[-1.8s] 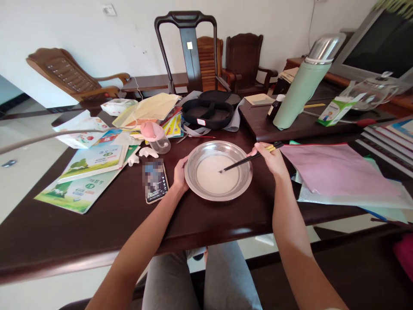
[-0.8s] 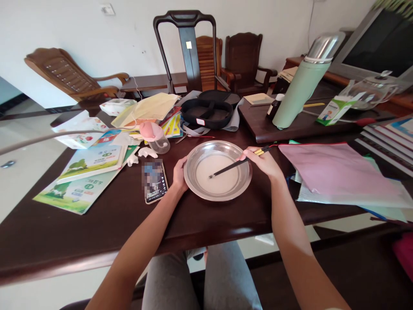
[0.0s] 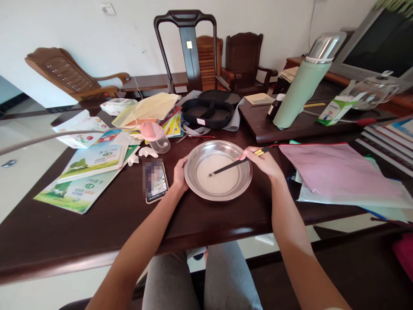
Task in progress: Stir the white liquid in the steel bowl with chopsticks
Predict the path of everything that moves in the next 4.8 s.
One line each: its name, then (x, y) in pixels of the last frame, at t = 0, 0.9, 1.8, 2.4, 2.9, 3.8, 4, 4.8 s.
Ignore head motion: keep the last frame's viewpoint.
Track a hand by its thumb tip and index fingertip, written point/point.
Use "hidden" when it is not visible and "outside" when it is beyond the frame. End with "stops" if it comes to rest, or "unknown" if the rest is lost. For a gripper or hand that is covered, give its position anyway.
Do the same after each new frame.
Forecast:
pair of black chopsticks with gold bands: (241, 160) (246, 157) (251, 159) (241, 161) (247, 156) (251, 159) (242, 161) (242, 161)
right hand: (244, 151)/(243, 160) (249, 146)/(247, 156) (253, 143)/(252, 156) (244, 151)/(242, 160) (250, 145)/(248, 156) (254, 143)/(251, 156) (244, 151)/(243, 161) (245, 150)/(244, 161)

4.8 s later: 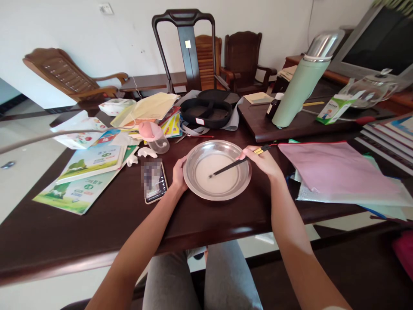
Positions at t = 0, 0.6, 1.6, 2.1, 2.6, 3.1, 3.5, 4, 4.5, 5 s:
pair of black chopsticks with gold bands: (241, 160) (250, 156) (240, 161) (242, 156) (249, 158) (244, 162) (243, 162) (239, 158) (246, 156) (246, 160)
right hand: (244, 150)/(243, 160) (252, 142)/(249, 154) (241, 152)/(241, 162) (245, 147)/(244, 157) (251, 143)/(249, 156) (244, 149)/(244, 160) (244, 149)/(244, 161) (242, 152)/(240, 159) (249, 145)/(246, 155) (248, 146)/(246, 159)

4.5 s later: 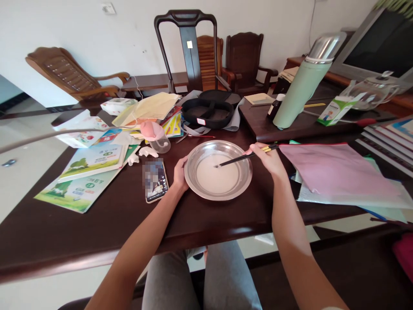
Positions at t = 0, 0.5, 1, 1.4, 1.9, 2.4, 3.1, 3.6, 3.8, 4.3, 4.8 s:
pair of black chopsticks with gold bands: (247, 156) (247, 161) (238, 162) (245, 160) (238, 161) (236, 157) (245, 161) (238, 160) (249, 158) (245, 162) (238, 161)
right hand: (249, 145)/(246, 156) (249, 146)/(247, 159) (241, 150)/(239, 160) (244, 144)/(242, 158) (243, 148)/(240, 160) (241, 147)/(238, 156) (246, 147)/(244, 159) (242, 149)/(240, 158) (253, 141)/(248, 155) (247, 146)/(244, 159) (242, 149)/(240, 159)

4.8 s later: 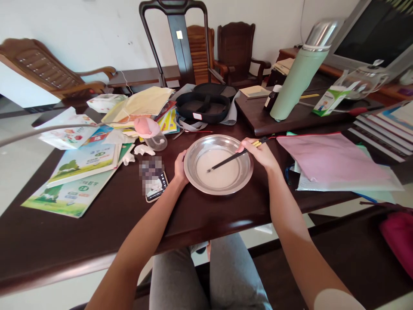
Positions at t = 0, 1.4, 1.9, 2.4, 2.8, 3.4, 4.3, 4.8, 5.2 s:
pair of black chopsticks with gold bands: (239, 154) (248, 150) (246, 155) (239, 155) (240, 155) (247, 148) (249, 151) (242, 153) (244, 153)
right hand: (242, 142)/(240, 152) (251, 135)/(247, 149) (248, 138)/(245, 152) (242, 142)/(240, 153) (243, 142)/(241, 153) (251, 135)/(247, 147) (252, 134)/(248, 148) (245, 140)/(242, 151) (247, 138)/(244, 151)

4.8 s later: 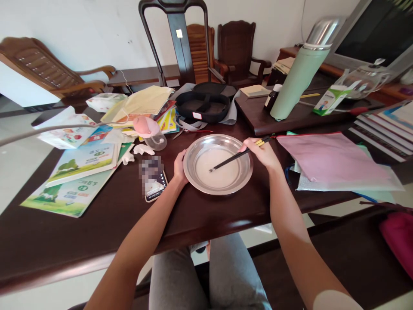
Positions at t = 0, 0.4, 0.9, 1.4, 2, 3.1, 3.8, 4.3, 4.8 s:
pair of black chopsticks with gold bands: (241, 153) (244, 153) (238, 152) (243, 148) (249, 152) (246, 147) (239, 151) (246, 146) (250, 149)
right hand: (245, 140)/(242, 151) (247, 138)/(244, 151) (241, 141)/(239, 151) (247, 136)/(243, 147) (251, 134)/(248, 149) (250, 135)/(246, 146) (244, 140)/(241, 150) (250, 135)/(246, 146) (254, 132)/(250, 147)

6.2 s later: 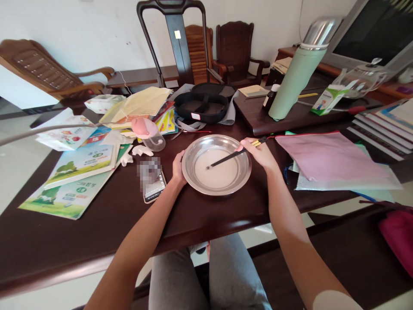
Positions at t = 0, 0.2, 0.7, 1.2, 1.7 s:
pair of black chopsticks with gold bands: (237, 152) (249, 149) (246, 153) (238, 155) (237, 151)
right hand: (242, 140)/(240, 151) (253, 132)/(249, 147) (248, 136)/(246, 150) (240, 142)/(239, 153) (241, 141)/(239, 151)

